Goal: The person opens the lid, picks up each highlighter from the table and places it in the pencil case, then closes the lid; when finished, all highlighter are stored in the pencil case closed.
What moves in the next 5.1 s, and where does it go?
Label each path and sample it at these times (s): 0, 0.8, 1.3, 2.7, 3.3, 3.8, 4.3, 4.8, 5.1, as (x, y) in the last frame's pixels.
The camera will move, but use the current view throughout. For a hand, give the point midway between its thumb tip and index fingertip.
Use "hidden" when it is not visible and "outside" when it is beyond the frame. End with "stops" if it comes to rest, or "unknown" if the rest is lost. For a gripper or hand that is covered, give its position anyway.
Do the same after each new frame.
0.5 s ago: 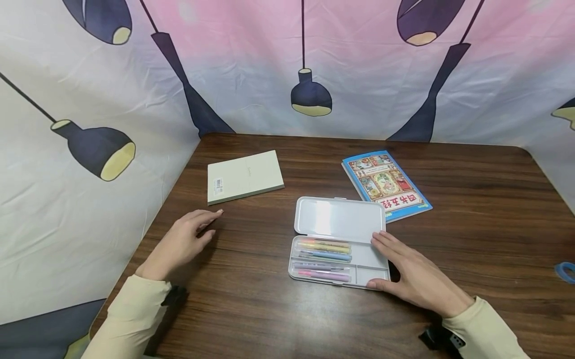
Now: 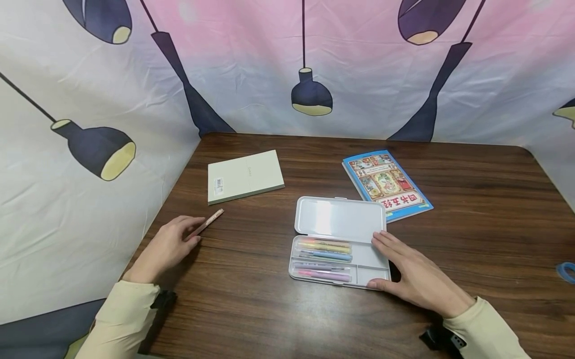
pale peach highlighter: (206, 223) (206, 225) (207, 224) (283, 235) (325, 264) (328, 270) stops
left hand: (192, 228) (192, 231) (193, 232) (264, 243) (306, 267) (314, 272) stops

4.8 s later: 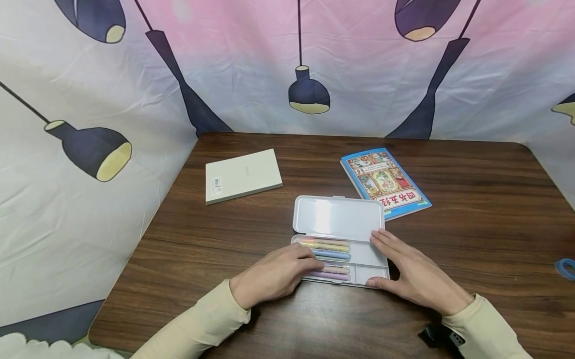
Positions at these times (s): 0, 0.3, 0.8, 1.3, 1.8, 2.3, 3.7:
white pencil case with hinged lid: (338, 240) (338, 240) (338, 240) (338, 240) (338, 240) (336, 247) (336, 260)
left hand: (312, 270) (311, 271) (300, 254) (292, 202) (295, 200) (292, 211) (307, 264)

